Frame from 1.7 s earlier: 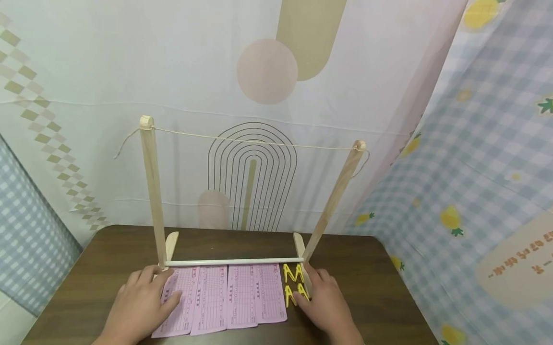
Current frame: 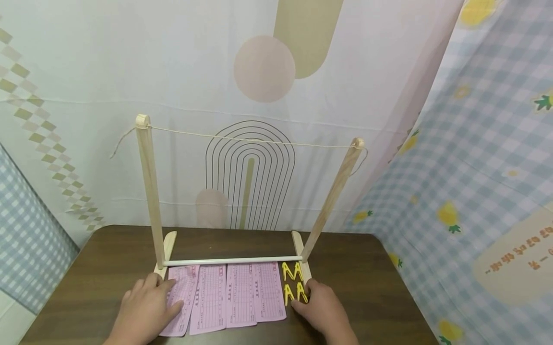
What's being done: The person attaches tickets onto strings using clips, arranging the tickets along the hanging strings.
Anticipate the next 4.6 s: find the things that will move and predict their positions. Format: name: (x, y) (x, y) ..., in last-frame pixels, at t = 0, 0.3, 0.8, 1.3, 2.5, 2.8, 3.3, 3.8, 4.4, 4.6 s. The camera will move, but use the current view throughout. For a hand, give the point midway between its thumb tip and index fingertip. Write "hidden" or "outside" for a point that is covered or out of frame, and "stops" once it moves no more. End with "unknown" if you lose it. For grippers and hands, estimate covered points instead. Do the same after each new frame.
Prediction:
pink paper ticket: (178, 301) (180, 302) (182, 302) (183, 299) (184, 283) (183, 279) (183, 279) (182, 276) (178, 265) (178, 259)
yellow plastic clip: (301, 291) (301, 291) (301, 291) (301, 291) (299, 297) (300, 296) (301, 286) (283, 291) (284, 274) (282, 267)
left hand: (182, 292) (183, 291) (183, 288) (181, 283) (181, 280) (180, 278) (179, 276) (179, 273) (176, 264) (175, 258)
right hand: (301, 299) (303, 300) (305, 298) (304, 295) (304, 308) (308, 303) (307, 287) (290, 288) (289, 272) (287, 266)

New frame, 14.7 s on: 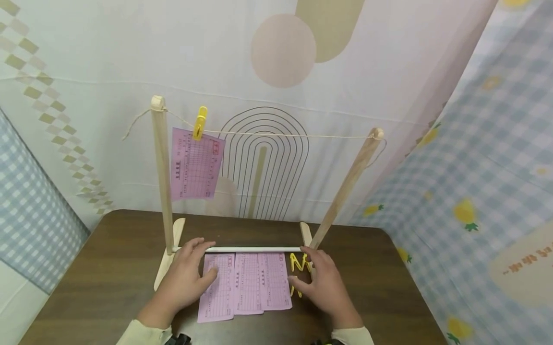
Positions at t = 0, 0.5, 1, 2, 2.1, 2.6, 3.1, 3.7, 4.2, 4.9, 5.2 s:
pink paper ticket: (217, 287) (217, 287) (217, 287) (214, 287) (213, 288) (214, 288) (214, 289) (213, 288) (213, 287) (223, 276) (229, 267)
yellow plastic clip: (295, 288) (295, 288) (295, 288) (298, 282) (298, 282) (299, 278) (299, 275) (298, 275) (297, 273) stops
left hand: (217, 254) (214, 261) (212, 265) (216, 269) (216, 269) (217, 267) (216, 265) (215, 264) (215, 268) (220, 260) (223, 253)
right hand: (296, 262) (296, 277) (297, 287) (300, 291) (300, 291) (304, 284) (306, 275) (304, 273) (303, 273) (300, 271) (301, 267)

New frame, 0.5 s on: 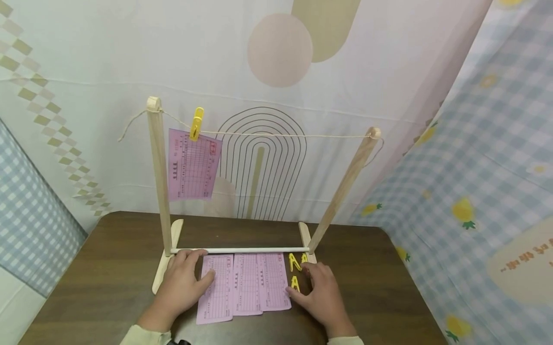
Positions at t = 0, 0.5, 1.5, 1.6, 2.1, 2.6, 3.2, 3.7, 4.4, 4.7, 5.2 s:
pink paper ticket: (216, 288) (216, 288) (213, 288) (212, 289) (212, 289) (213, 290) (212, 289) (212, 288) (222, 277) (228, 268) (229, 249)
yellow plastic clip: (295, 285) (295, 285) (297, 282) (296, 282) (298, 278) (298, 275) (297, 275) (296, 273) (296, 273) (295, 270) (293, 260)
left hand: (212, 262) (211, 266) (214, 270) (215, 270) (216, 268) (215, 266) (213, 265) (213, 269) (219, 260) (222, 253) (219, 238)
right hand: (295, 277) (296, 287) (299, 292) (300, 291) (303, 284) (305, 275) (303, 273) (301, 273) (299, 271) (300, 267) (297, 259)

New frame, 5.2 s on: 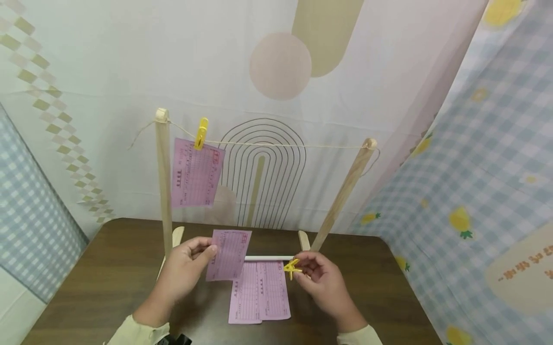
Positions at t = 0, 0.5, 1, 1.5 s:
pink paper ticket: (229, 255) (234, 239) (236, 226) (242, 214)
yellow plastic clip: (292, 266) (296, 243) (299, 220) (298, 197)
left hand: (219, 245) (224, 228) (225, 213) (230, 202)
right hand: (297, 266) (302, 242) (305, 220) (304, 194)

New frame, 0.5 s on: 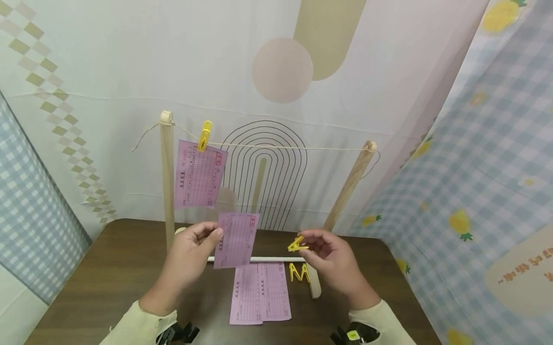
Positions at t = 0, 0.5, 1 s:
pink paper ticket: (236, 240) (238, 226) (244, 215)
yellow plastic clip: (297, 244) (300, 221) (299, 198)
left hand: (226, 228) (227, 213) (233, 203)
right hand: (303, 243) (306, 221) (305, 195)

